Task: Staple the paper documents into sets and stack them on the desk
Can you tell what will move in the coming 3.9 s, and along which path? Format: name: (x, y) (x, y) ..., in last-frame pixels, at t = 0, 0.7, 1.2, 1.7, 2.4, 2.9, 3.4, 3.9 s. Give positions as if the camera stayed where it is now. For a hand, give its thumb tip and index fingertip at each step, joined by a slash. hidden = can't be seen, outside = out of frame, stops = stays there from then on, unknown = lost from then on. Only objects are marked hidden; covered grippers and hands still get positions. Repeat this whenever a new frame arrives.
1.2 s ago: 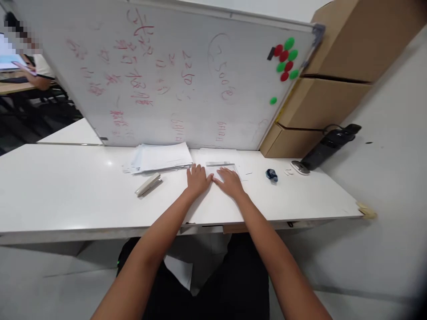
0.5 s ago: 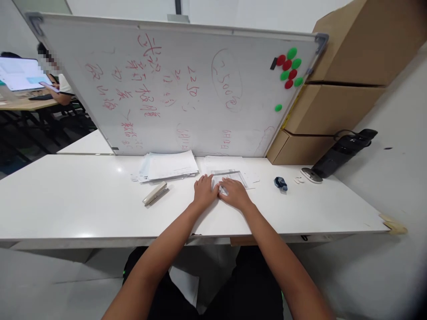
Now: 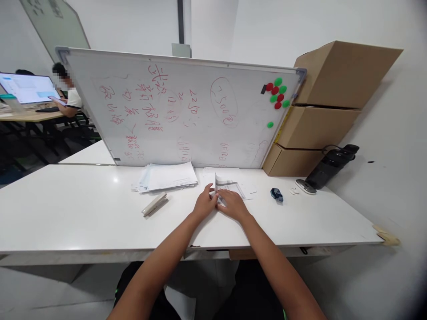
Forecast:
paper set with gray printed table: (225, 188) (222, 174) (217, 182) (219, 192) (220, 194) stops
left hand: (217, 195)/(214, 185) (203, 183)/(204, 183) (195, 182)/(197, 181) (221, 196)/(215, 181) (222, 197)/(219, 204) (219, 194)/(212, 204) (217, 190)/(207, 198) (216, 188)/(214, 200)
right hand: (217, 204)/(216, 192) (248, 187)/(256, 179) (237, 187)/(235, 190) (229, 190)/(237, 199) (233, 187)/(233, 197) (233, 187)/(233, 197) unknown

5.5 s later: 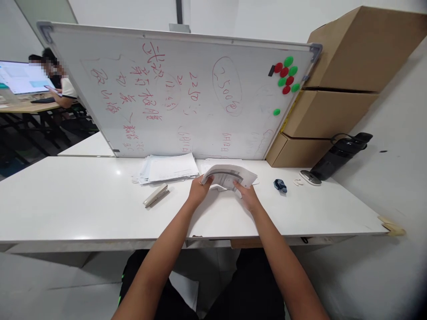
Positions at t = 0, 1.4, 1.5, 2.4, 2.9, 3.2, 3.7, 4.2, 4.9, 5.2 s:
paper set with gray printed table: (227, 177) (225, 176) (224, 176) (220, 181) (220, 182) (220, 182) (220, 182) (215, 203) (203, 254) (200, 251)
beige stapler: (157, 196) (157, 196) (157, 196) (157, 196) (157, 196) (157, 196) (157, 196) (155, 208) (175, 216) (177, 213)
left hand: (213, 177)/(209, 185) (213, 175)/(212, 180) (212, 173)/(211, 175) (199, 169)/(199, 169) (198, 170)/(199, 171) (198, 170)/(198, 171) (198, 169)/(197, 166) (167, 205)/(161, 205) (191, 199)/(189, 191) (191, 198)/(188, 191)
right hand: (234, 181)/(234, 176) (232, 183)/(233, 179) (232, 183)/(233, 179) (231, 185)/(231, 183) (231, 185)/(230, 183) (231, 185)/(230, 183) (231, 185)/(231, 184) (232, 200)/(232, 196) (225, 251)/(226, 246) (220, 249)/(221, 245)

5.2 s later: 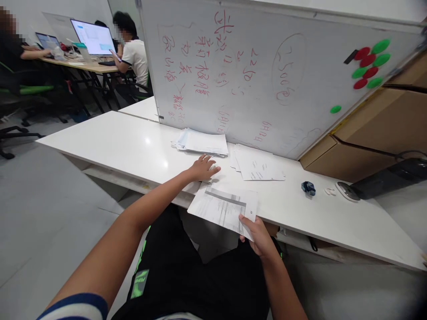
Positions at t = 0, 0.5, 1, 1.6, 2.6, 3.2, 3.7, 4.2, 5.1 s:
paper set with gray printed table: (223, 207) (219, 205) (219, 207) (253, 228) (239, 156) (206, 144) stops
beige stapler: (206, 178) (206, 179) (204, 183) (202, 179) (204, 178) (204, 179) (202, 173) (212, 167) (212, 167)
left hand: (219, 170)/(216, 164) (221, 170)/(216, 164) (221, 171)/(214, 165) (218, 164)/(214, 162) (215, 162)/(213, 162) (211, 156)/(213, 161) (204, 152)/(196, 149) (200, 140)/(201, 139) (245, 161)/(242, 167)
right hand: (238, 214)/(238, 213) (232, 210)/(232, 208) (231, 209)/(232, 209) (270, 235)/(267, 230) (247, 164)/(249, 161) (222, 146)/(231, 135) (243, 175)/(251, 169) (247, 175)/(252, 169) (247, 173)/(248, 164)

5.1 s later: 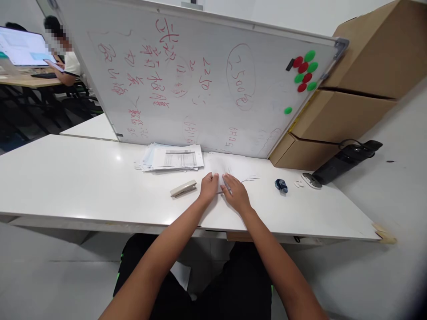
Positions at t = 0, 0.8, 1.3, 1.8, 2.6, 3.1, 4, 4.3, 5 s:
white paper set with sparse text: (231, 174) (228, 176) (228, 177) (225, 172) (221, 180) (216, 192) (226, 237) stops
left hand: (218, 174)/(216, 181) (221, 173)/(219, 176) (220, 171)/(220, 173) (225, 175)/(224, 172) (208, 185)/(208, 183) (201, 196)/(201, 190) (211, 220)/(208, 199) (230, 270)/(233, 240) (223, 229)/(228, 225)
right hand: (223, 186)/(223, 176) (224, 186)/(222, 177) (223, 188)/(224, 173) (225, 187)/(225, 173) (242, 179)/(256, 167) (233, 197)/(229, 187) (241, 256)/(234, 256) (238, 254)/(237, 263) (237, 255)/(237, 266)

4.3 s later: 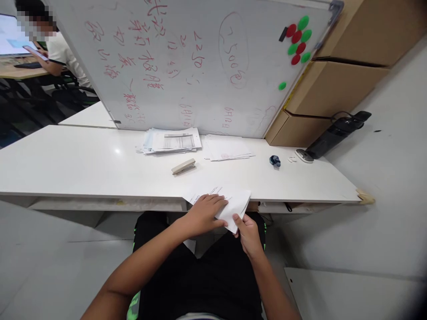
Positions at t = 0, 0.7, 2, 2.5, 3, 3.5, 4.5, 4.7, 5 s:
white paper set with sparse text: (222, 205) (222, 204) (212, 193) (218, 205) (213, 208) (198, 227) (211, 181) (219, 186) (230, 197)
left hand: (227, 226)/(230, 205) (220, 193)/(225, 192) (179, 162)/(184, 164) (213, 193)/(216, 187) (185, 207)/(180, 197) (168, 230)/(181, 209) (194, 184)/(197, 186) (194, 182)/(197, 179) (184, 172)/(184, 163)
right hand: (234, 215)/(233, 223) (233, 216)/(234, 226) (245, 214)/(232, 225) (242, 210)/(227, 210) (235, 215)/(229, 207) (229, 211)/(221, 210) (223, 191)/(221, 189) (234, 198)/(233, 196) (247, 208)/(244, 205)

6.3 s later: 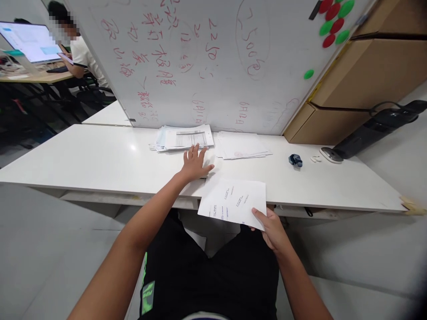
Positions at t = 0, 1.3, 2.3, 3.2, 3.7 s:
white paper set with sparse text: (233, 202) (232, 201) (234, 201) (245, 200) (244, 201)
left hand: (213, 166)/(206, 149) (213, 166)/(207, 152) (215, 168)/(210, 157) (207, 155)/(205, 155) (198, 148)/(202, 154)
right hand: (252, 207)/(249, 207) (251, 206)/(248, 205) (251, 205)/(248, 206) (264, 205)/(265, 199) (262, 206)/(263, 199)

